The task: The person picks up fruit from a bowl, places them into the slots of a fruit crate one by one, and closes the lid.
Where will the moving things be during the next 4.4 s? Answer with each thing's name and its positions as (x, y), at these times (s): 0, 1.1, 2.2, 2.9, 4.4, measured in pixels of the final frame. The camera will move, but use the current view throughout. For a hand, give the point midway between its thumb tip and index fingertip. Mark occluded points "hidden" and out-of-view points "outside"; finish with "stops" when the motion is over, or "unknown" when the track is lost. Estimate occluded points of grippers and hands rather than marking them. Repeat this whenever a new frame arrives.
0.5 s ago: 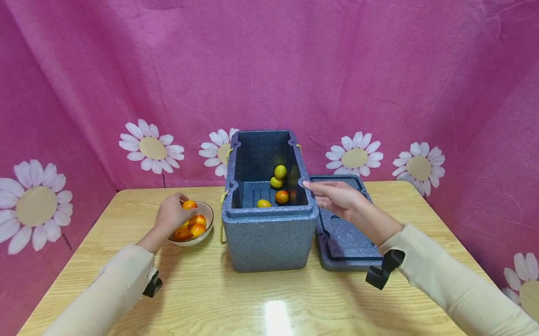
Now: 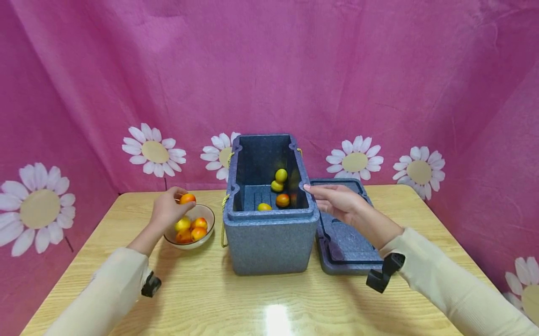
red-orange fruit: (187, 200) (191, 186) (207, 167) (224, 160) (257, 139)
left hand: (197, 197) (200, 183) (216, 167) (232, 158) (265, 138)

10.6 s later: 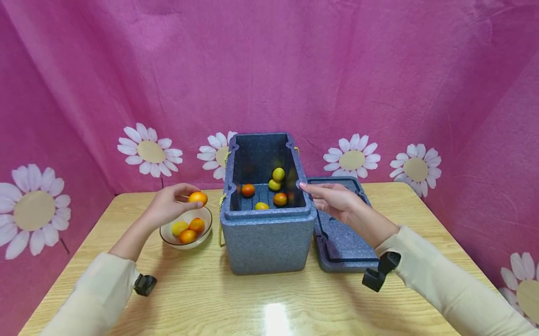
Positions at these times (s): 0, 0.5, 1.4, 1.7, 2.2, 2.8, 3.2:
yellow-orange fruit: (198, 199) (199, 190) (207, 172) (211, 165) (219, 153) (234, 138) (250, 127)
left hand: (208, 196) (209, 188) (216, 171) (220, 165) (227, 152) (241, 139) (255, 128)

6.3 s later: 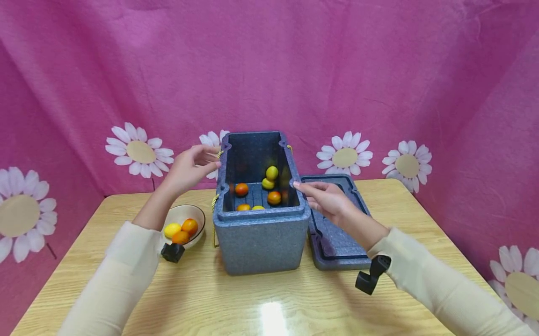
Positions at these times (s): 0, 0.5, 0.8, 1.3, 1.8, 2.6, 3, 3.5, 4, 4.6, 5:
orange fruit with red blush: (180, 238) (180, 238) (180, 238) (180, 238) (183, 236) (177, 233) (177, 228) (181, 225) (183, 220) (181, 212) (184, 203)
left hand: (224, 159) (205, 196) (195, 215) (189, 231) (197, 235) (190, 229) (191, 225) (195, 222) (194, 217) (195, 210) (198, 199)

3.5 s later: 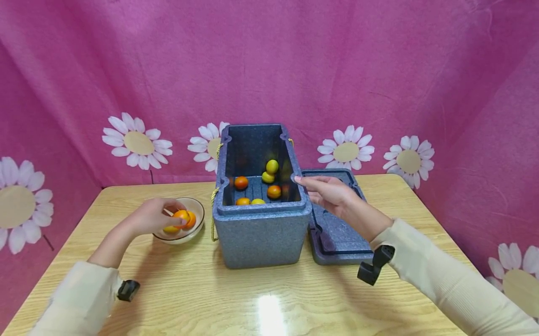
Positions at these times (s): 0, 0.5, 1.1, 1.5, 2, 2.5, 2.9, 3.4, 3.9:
orange fruit with red blush: (180, 218) (182, 214) (180, 206) (183, 197) (192, 182) (201, 168) (216, 157) (237, 150) (252, 143)
left hand: (194, 215) (194, 211) (194, 204) (197, 193) (205, 180) (213, 168) (227, 156) (248, 150) (262, 143)

